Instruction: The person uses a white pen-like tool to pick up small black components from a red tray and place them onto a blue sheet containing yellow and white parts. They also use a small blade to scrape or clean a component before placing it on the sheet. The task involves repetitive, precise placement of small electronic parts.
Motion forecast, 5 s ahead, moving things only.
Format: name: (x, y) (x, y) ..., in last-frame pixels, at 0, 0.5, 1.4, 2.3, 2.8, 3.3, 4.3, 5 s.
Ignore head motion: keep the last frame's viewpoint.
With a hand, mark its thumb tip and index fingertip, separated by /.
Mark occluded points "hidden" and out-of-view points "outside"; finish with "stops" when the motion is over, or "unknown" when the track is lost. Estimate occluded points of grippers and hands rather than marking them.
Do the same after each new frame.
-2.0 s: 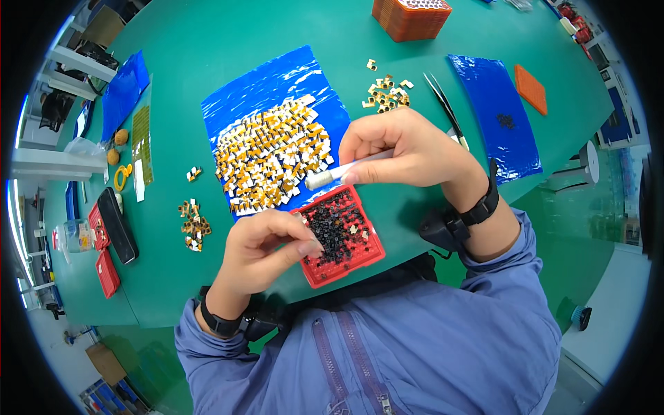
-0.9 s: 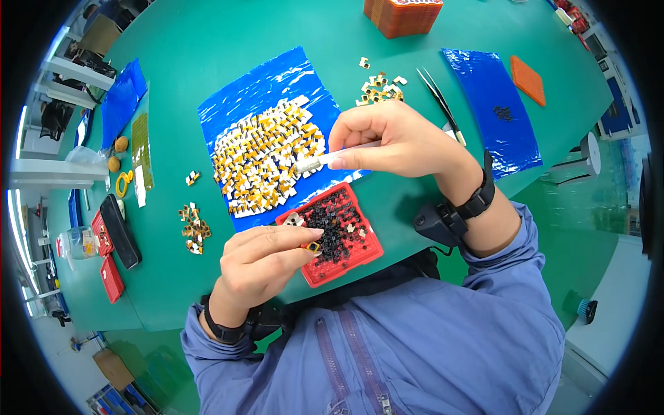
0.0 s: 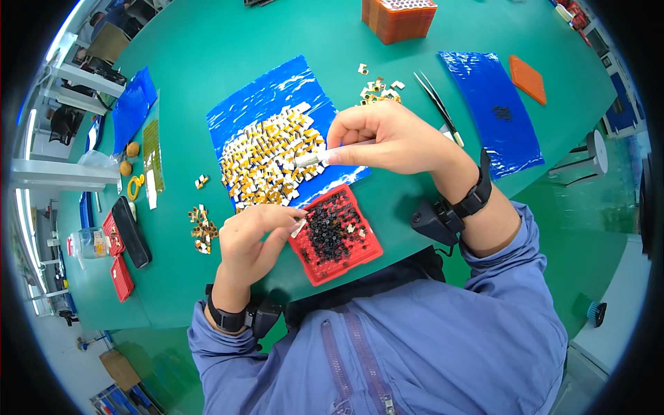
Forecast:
white pen-like tool: (332, 155) (328, 153) (331, 155) (327, 108) (335, 103) (334, 106) (328, 195) (323, 216)
small yellow and white component: (305, 217) (315, 273) (315, 277) hidden hidden hidden hidden hidden
small yellow and white component: hidden hidden hidden hidden hidden hidden (297, 215) (283, 239)
left hand: (291, 225)/(291, 223) (314, 280)/(311, 278) (315, 281)/(311, 281) (297, 186)/(292, 181) (278, 182)/(269, 171) (206, 201)/(199, 201) (289, 215)/(285, 211) (278, 235)/(270, 225)
right hand: (334, 162)/(337, 154) (332, 160)/(338, 153) (334, 163)/(340, 155) (331, 112)/(338, 113) (338, 107)/(343, 105) (339, 110)/(346, 110) (331, 202)/(328, 194) (320, 214)/(329, 217)

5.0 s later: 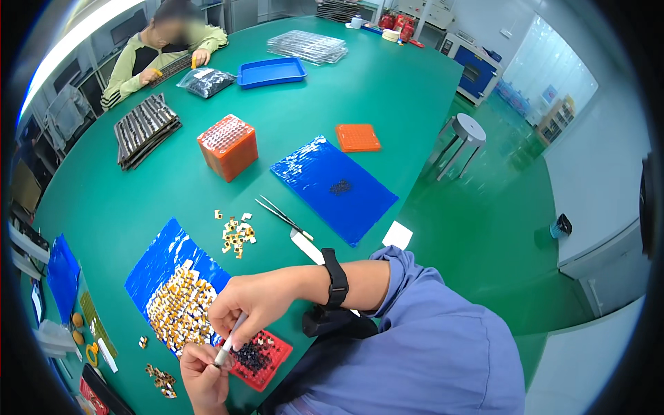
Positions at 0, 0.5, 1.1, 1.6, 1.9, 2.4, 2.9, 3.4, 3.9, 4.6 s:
white pen-like tool: (231, 340) (230, 345) (235, 344) (242, 336) (224, 314) (211, 284) (220, 278) (219, 283) stops
small yellow and white component: (217, 365) (219, 364) (223, 365) (233, 363) (238, 361) (230, 356) (241, 366) (243, 368) (247, 371) (239, 366)
left hand: (211, 364)/(204, 359) (213, 362)/(205, 359) (218, 363)/(209, 359) (228, 358)/(221, 356) (232, 358)/(223, 355) (230, 361)/(225, 361) (239, 375)/(235, 372) (243, 377)/(238, 377) (247, 379)/(242, 380) (233, 368)/(229, 370)
right hand: (227, 340)/(237, 339) (235, 342)/(240, 336) (237, 343)/(248, 337) (252, 339)/(249, 324) (234, 317)/(236, 303) (218, 288)/(225, 280) (224, 285)/(227, 279) stops

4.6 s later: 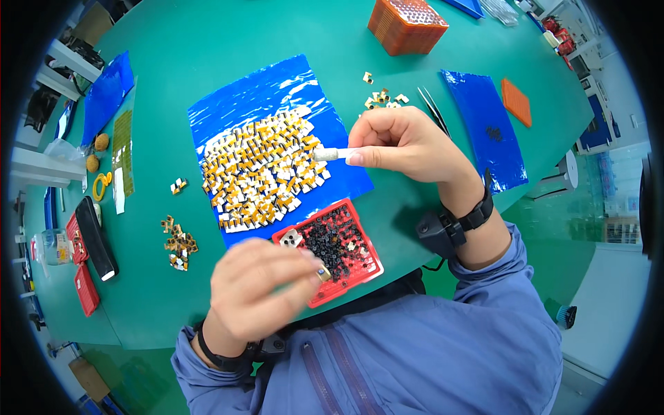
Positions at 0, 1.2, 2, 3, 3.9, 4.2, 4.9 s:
white pen-like tool: (344, 154) (316, 125) (322, 109) (312, 136) (316, 196) (324, 205) (334, 222)
small yellow and white component: hidden hidden hidden hidden (277, 231) (284, 216) (296, 242)
left hand: (308, 272)/(306, 274) (258, 189)/(252, 173) (178, 256)/(174, 239) (154, 265)/(149, 256) (271, 236)/(280, 224) (268, 217)/(272, 212) (283, 241)/(280, 233)
right hand: (350, 160)/(356, 157) (325, 130)/(335, 126) (330, 115)/(336, 117) (323, 145)/(330, 143) (331, 197)/(330, 198) (336, 200)/(339, 207) (338, 226)/(341, 224)

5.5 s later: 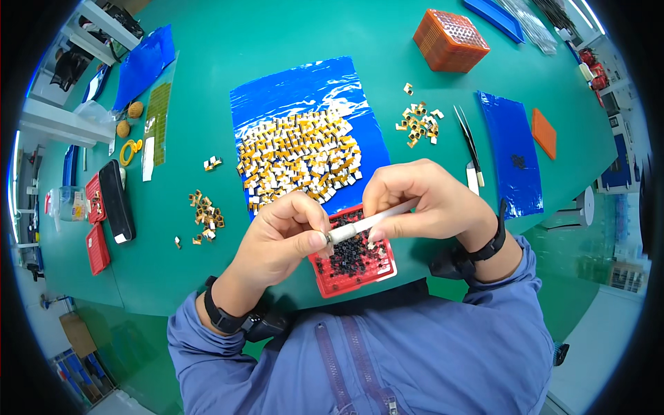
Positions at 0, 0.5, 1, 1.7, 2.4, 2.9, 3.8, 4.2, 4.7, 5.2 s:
white pen-like tool: (365, 223) (366, 223) (374, 230) (366, 188) (439, 98) (481, 184) (419, 296) (395, 306) stops
small blade with white handle: (472, 179) (472, 179) (472, 179) (472, 179) (472, 179) (472, 179) (384, 256) (356, 265) stops
small yellow and white component: (328, 238) (327, 238) (339, 262) (344, 254) (333, 229) (336, 222) (331, 224) (333, 237) (334, 243) (332, 247)
left hand: (320, 236)/(315, 229) (320, 238)/(315, 230) (332, 260)/(325, 251) (339, 264)/(336, 258) (328, 242)/(327, 236) (330, 232)/(333, 222) (330, 234)/(328, 236) (327, 245)/(325, 247) (327, 248)/(324, 250) (327, 257)/(327, 261)
right hand: (373, 221)/(373, 224) (372, 224)/(377, 222) (380, 232)/(381, 226) (371, 194)/(379, 186) (455, 110)/(427, 107) (481, 188)/(485, 178) (396, 269)/(391, 248) (370, 282)/(361, 260) (371, 281)/(362, 260) (381, 273)/(361, 261)

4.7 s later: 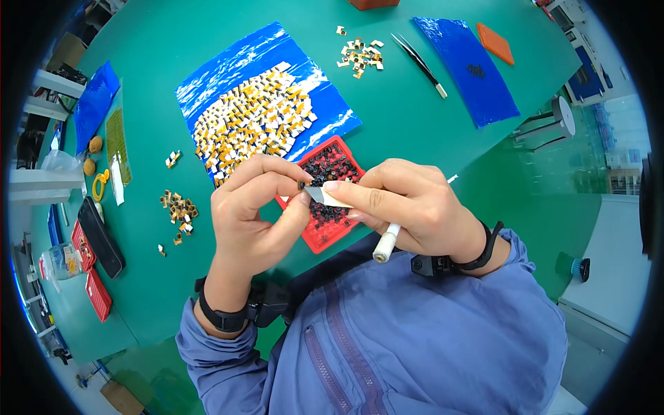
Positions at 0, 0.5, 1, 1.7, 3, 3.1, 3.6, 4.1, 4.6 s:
white pen-like tool: (390, 236) (390, 237) (390, 238) (391, 239) (408, 245) (403, 242) (400, 240) (405, 242) (402, 246)
small blade with white handle: (331, 198) (333, 199) (335, 203) (338, 207) (349, 219) (348, 215) (350, 213) (351, 214) (350, 218)
small yellow and white component: (303, 186) (301, 190) (302, 195) (305, 205) (318, 215) (318, 212) (318, 212) (317, 214) (316, 221)
left hand: (299, 195)/(295, 196) (301, 203)/(301, 206) (302, 210)/(305, 211) (301, 219)/(302, 226) (315, 231)/(310, 233) (316, 227)/(312, 229) (316, 226)/(311, 229) (311, 228)/(309, 232) (314, 234)/(305, 240)
right hand: (357, 217)/(335, 190) (366, 206)/(335, 192) (366, 209)/(337, 193) (364, 212)/(341, 197) (367, 231)/(350, 214) (369, 225)/(350, 208) (370, 217)/(352, 205) (368, 224)/(352, 207) (365, 230)/(348, 214)

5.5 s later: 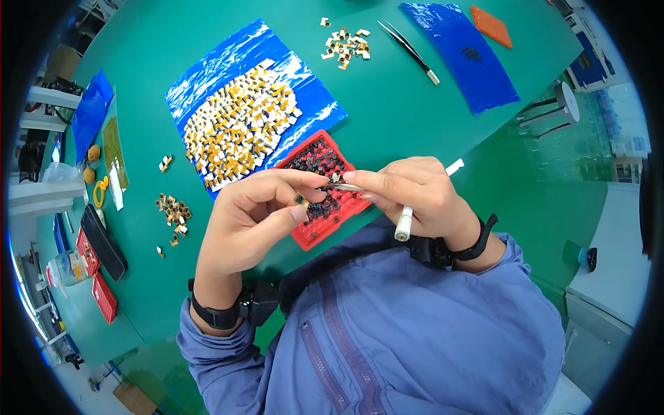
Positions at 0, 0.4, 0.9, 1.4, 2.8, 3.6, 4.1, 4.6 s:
white pen-like tool: (406, 219) (429, 136) (362, 223) (360, 235) (375, 233) (359, 227) (365, 213) (364, 225)
small blade with white handle: (349, 188) (407, 105) (416, 118) stops
small yellow and white component: (301, 200) (303, 191) (311, 202) (310, 208) (304, 193) (305, 178) (299, 180) (303, 187)
left hand: (300, 213)/(295, 221) (301, 204)/(303, 209) (310, 212)/(311, 215) (311, 218)/(304, 225) (305, 208)/(313, 207) (304, 194)/(309, 189) (292, 190)/(307, 196) (295, 195)/(313, 203)
right hand: (365, 197)/(352, 175) (414, 123)/(411, 98) (331, 198)/(320, 180) (333, 209)/(321, 194) (341, 210)/(333, 194) (324, 197)/(319, 182) (321, 194)/(310, 177) (329, 197)/(320, 185)

